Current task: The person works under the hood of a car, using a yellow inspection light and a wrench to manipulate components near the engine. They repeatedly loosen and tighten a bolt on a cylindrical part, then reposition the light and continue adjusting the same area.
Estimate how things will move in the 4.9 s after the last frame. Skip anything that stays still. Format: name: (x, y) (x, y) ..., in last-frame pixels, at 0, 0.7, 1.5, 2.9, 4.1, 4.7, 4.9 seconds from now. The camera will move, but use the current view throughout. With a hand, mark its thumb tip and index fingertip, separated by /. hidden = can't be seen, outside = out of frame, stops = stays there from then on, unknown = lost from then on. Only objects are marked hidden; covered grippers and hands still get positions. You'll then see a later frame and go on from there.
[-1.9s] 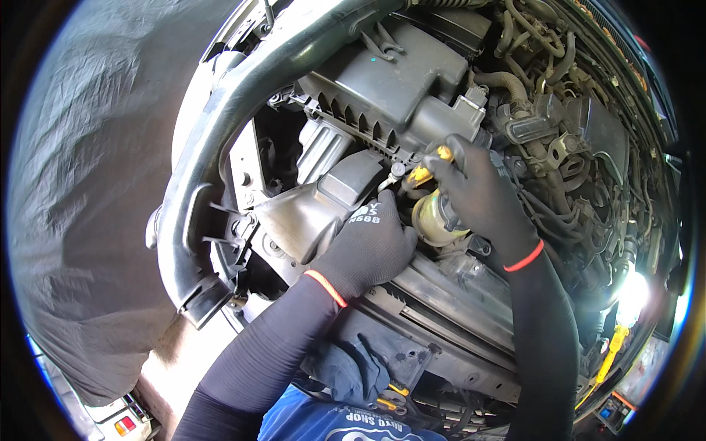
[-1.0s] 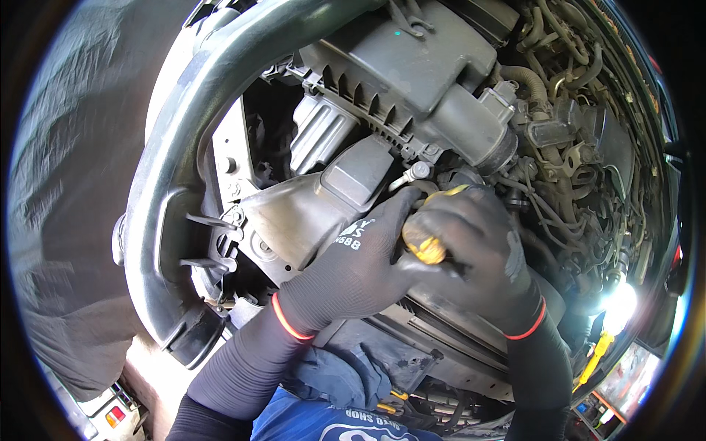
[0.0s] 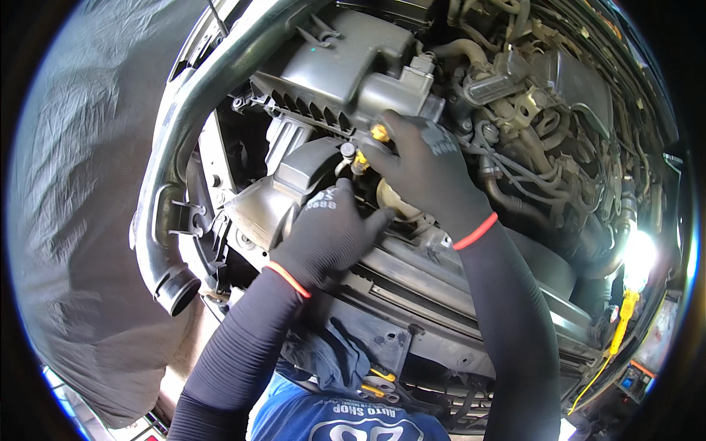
yellow-handled ratchet wrench: (366, 152) (377, 151) (356, 172) (355, 152) (320, 203) (342, 177) (347, 194)
left hand: (383, 215)/(337, 192) (376, 207)/(355, 187) (327, 150)/(312, 139) (344, 167)/(344, 153) (342, 168)/(342, 142) (329, 152)/(336, 133) (306, 174)/(300, 147)
right hand: (365, 148)/(381, 120) (363, 157)/(369, 133) (367, 178)/(374, 158) (359, 174)/(372, 155) (353, 194)/(351, 176) (365, 195)/(366, 155) (373, 210)/(376, 173)

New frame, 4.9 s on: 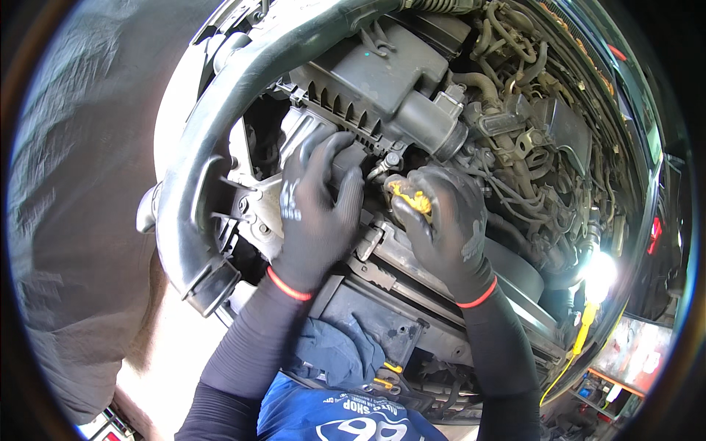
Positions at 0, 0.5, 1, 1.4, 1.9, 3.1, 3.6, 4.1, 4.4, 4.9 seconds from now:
yellow-handled ratchet wrench: (406, 197) (417, 258) (421, 257) (463, 407) (463, 428) (512, 430) (512, 430) hidden hidden hidden
metal socket extension bar: hidden hidden (374, 239) (427, 404) outside (453, 396) (474, 194) (431, 165) (473, 181) (486, 265)
left hand: (348, 172)/(347, 145) (403, 219)/(402, 211) (368, 184)/(399, 199) (426, 410)/(418, 404) outside (415, 390)/(434, 380) (375, 184)/(368, 177) (367, 208)/(362, 205) (380, 194)/(382, 182) (422, 191)/(406, 177)
right hand: (404, 214)/(418, 182) (421, 275)/(443, 267) (427, 270)/(444, 244) (433, 377)/(467, 358) (445, 413)/(447, 405) (453, 403)/(470, 389) (474, 195)/(477, 182) (435, 180)/(429, 164) (466, 184)/(461, 170) (484, 287)/(483, 267)

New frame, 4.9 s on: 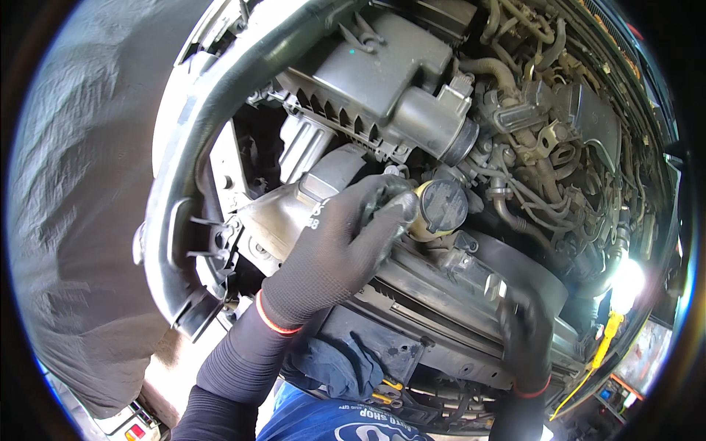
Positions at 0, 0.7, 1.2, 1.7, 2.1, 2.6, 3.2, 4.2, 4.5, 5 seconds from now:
metal socket extension bar: (495, 289) (368, 358) (368, 358) (368, 358) (368, 358) (368, 358) (368, 358) (368, 358) (368, 348) (353, 392)
blue rag: (336, 367) (336, 367) (336, 367) (336, 367) (336, 367) (336, 367) (336, 367) (336, 367) (344, 383) (374, 434)
yellowish fluid reservoir with black cap: (437, 209) (438, 207) (439, 213) (444, 214) (439, 229) (434, 225) (435, 222) (441, 210) (429, 219) (429, 219)
left hand: (415, 211)/(404, 190) (450, 191)/(435, 186) (433, 216)/(452, 201) (455, 205)/(454, 185) (447, 213)/(435, 200) (452, 225)/(437, 206) (446, 176)/(431, 190) (439, 254)/(428, 208) (344, 384)/(351, 368) outside/(351, 425)
right hand: (493, 310)/(493, 288) (468, 304)/(478, 285) (455, 231)/(441, 225) (467, 227)/(447, 223) (457, 228)/(438, 224) (431, 220)/(415, 217) (445, 219)/(425, 214) (459, 333)/(465, 314) (392, 362)/(397, 348) (357, 423)/(377, 405)

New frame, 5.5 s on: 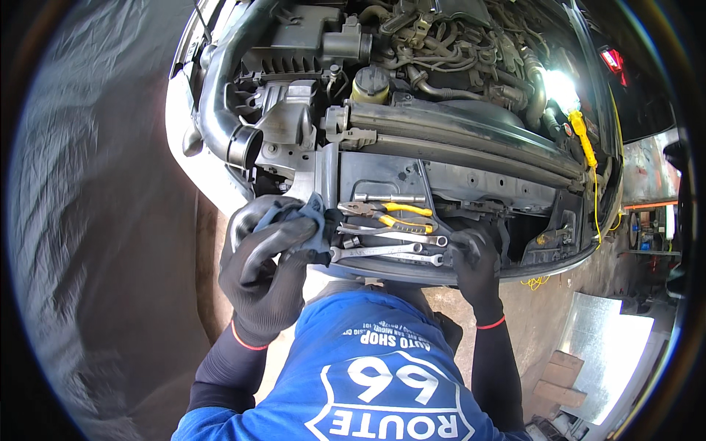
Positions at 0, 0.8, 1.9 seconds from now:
metal socket extension bar: (389, 197) (402, 104) (351, 55)
blue rag: (298, 228) (354, 227) (360, 247)
left hand: (302, 246)/(303, 223) (378, 257)/(353, 208) (381, 262)/(351, 234)
right hand: (452, 242)/(454, 229) (423, 160)/(414, 148) (393, 73)/(386, 73)

